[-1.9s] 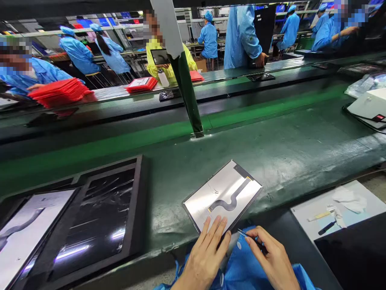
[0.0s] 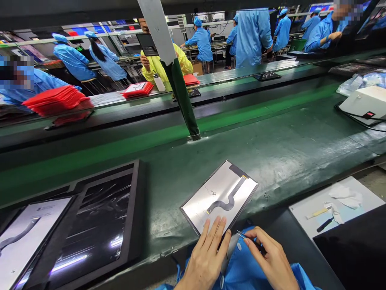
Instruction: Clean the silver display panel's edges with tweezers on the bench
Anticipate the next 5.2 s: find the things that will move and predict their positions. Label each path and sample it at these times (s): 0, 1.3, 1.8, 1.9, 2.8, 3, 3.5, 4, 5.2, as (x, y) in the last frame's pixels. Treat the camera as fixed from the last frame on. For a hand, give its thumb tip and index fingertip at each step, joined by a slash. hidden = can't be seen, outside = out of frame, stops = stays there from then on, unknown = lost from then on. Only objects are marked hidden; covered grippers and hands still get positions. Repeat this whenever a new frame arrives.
metal tweezers: (249, 239) (250, 239) (249, 239) (249, 239) (240, 233) stops
right hand: (245, 238)/(244, 244) (247, 238)/(245, 243) (246, 238)/(245, 244) (246, 238)/(245, 243) (243, 234)/(239, 237) (242, 232)/(240, 239) (239, 228)/(241, 239) (241, 228)/(244, 240) (241, 232)/(244, 241)

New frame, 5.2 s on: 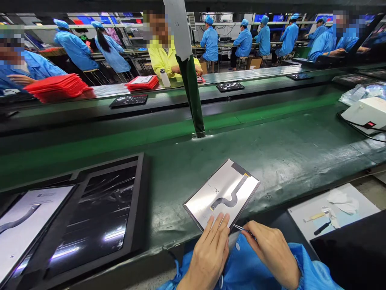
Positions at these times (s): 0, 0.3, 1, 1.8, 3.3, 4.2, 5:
right hand: (245, 229)/(246, 238) (245, 231)/(248, 241) (244, 232)/(247, 240) (241, 229)/(245, 236) (237, 232)/(246, 239) (242, 226)/(250, 238) (240, 228)/(247, 236)

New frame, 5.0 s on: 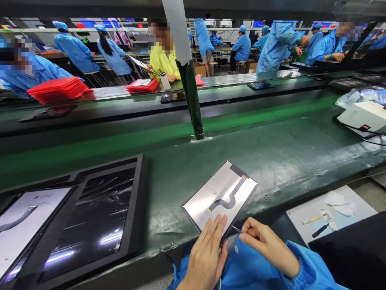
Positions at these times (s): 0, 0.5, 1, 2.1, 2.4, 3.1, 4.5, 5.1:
metal tweezers: (242, 233) (242, 235) (242, 238) (249, 249) (244, 246) (247, 243) (248, 241) (246, 239)
left hand: (222, 239)/(227, 218) (222, 239)/(227, 218) (236, 275)/(237, 262) (236, 233)/(241, 230) (237, 231)/(240, 234) (237, 233)/(242, 230) (239, 231)/(242, 229) (239, 229)/(242, 232)
right hand: (238, 230)/(245, 238) (239, 234)/(244, 243) (241, 233)/(242, 246) (246, 236)/(243, 257) (243, 245)/(248, 254) (246, 237)/(247, 254) (248, 234)/(247, 250) (246, 238)/(249, 248)

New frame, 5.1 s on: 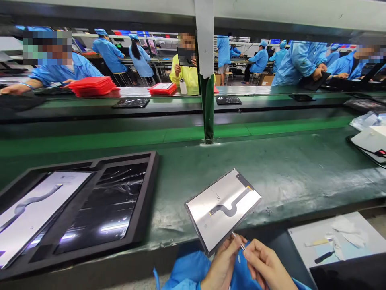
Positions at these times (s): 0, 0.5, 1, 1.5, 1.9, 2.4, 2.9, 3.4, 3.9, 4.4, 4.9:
metal tweezers: (244, 250) (244, 249) (243, 249) (241, 250) (239, 252) (237, 255) (241, 256) (241, 247) (239, 251) (238, 256) (237, 256)
right hand: (245, 248)/(246, 260) (244, 248)/(246, 261) (245, 244)/(243, 261) (244, 245)/(244, 264) (241, 251)/(237, 268) (237, 251)/(232, 268) (242, 244)/(235, 261) (242, 241)/(247, 257) (241, 248)/(237, 265) (238, 249)/(236, 266) (237, 247)/(233, 266)

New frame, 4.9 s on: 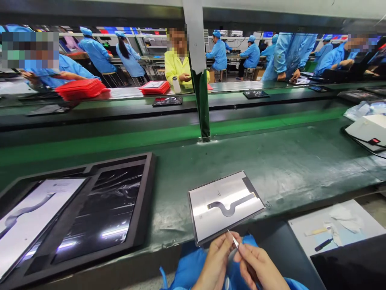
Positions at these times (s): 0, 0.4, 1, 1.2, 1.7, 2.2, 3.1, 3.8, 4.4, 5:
metal tweezers: (240, 251) (239, 247) (250, 248) (250, 252) (245, 247) (247, 248) (250, 251) (247, 244) stops
left hand: (234, 235)/(238, 237) (228, 231)/(236, 236) (241, 235)/(246, 230) (245, 235)/(248, 240) (245, 235)/(247, 241) (243, 233)/(245, 238) (242, 234)/(243, 236) (241, 230)/(245, 235) (241, 232)/(245, 233) (243, 230)/(243, 236)
right hand: (239, 242)/(236, 260) (239, 242)/(236, 257) (248, 235)/(247, 255) (248, 239)/(245, 256) (246, 244)/(244, 258) (248, 240)/(245, 256) (249, 237)/(244, 253) (248, 241)/(250, 257) (249, 239)/(244, 256) (248, 237)/(246, 253)

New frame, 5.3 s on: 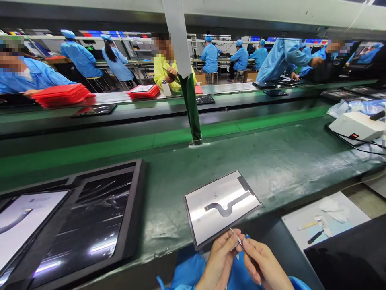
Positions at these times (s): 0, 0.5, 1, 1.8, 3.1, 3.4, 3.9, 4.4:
metal tweezers: (242, 245) (242, 246) (242, 247) (241, 245) (327, 236) (310, 224) (300, 225) (321, 239)
left hand: (237, 234)/(239, 232) (237, 233)/(239, 235) (237, 233)/(240, 239) (233, 233)/(239, 233) (268, 228)/(266, 247) (282, 221)/(285, 226) (277, 224)/(281, 234) (281, 235)/(283, 244)
right hand: (243, 236)/(242, 255) (243, 237)/(238, 253) (242, 237)/(237, 253) (242, 240)/(237, 259) (331, 224)/(318, 230) (331, 217)/(312, 218) (309, 217)/(296, 217) (334, 237)/(316, 237)

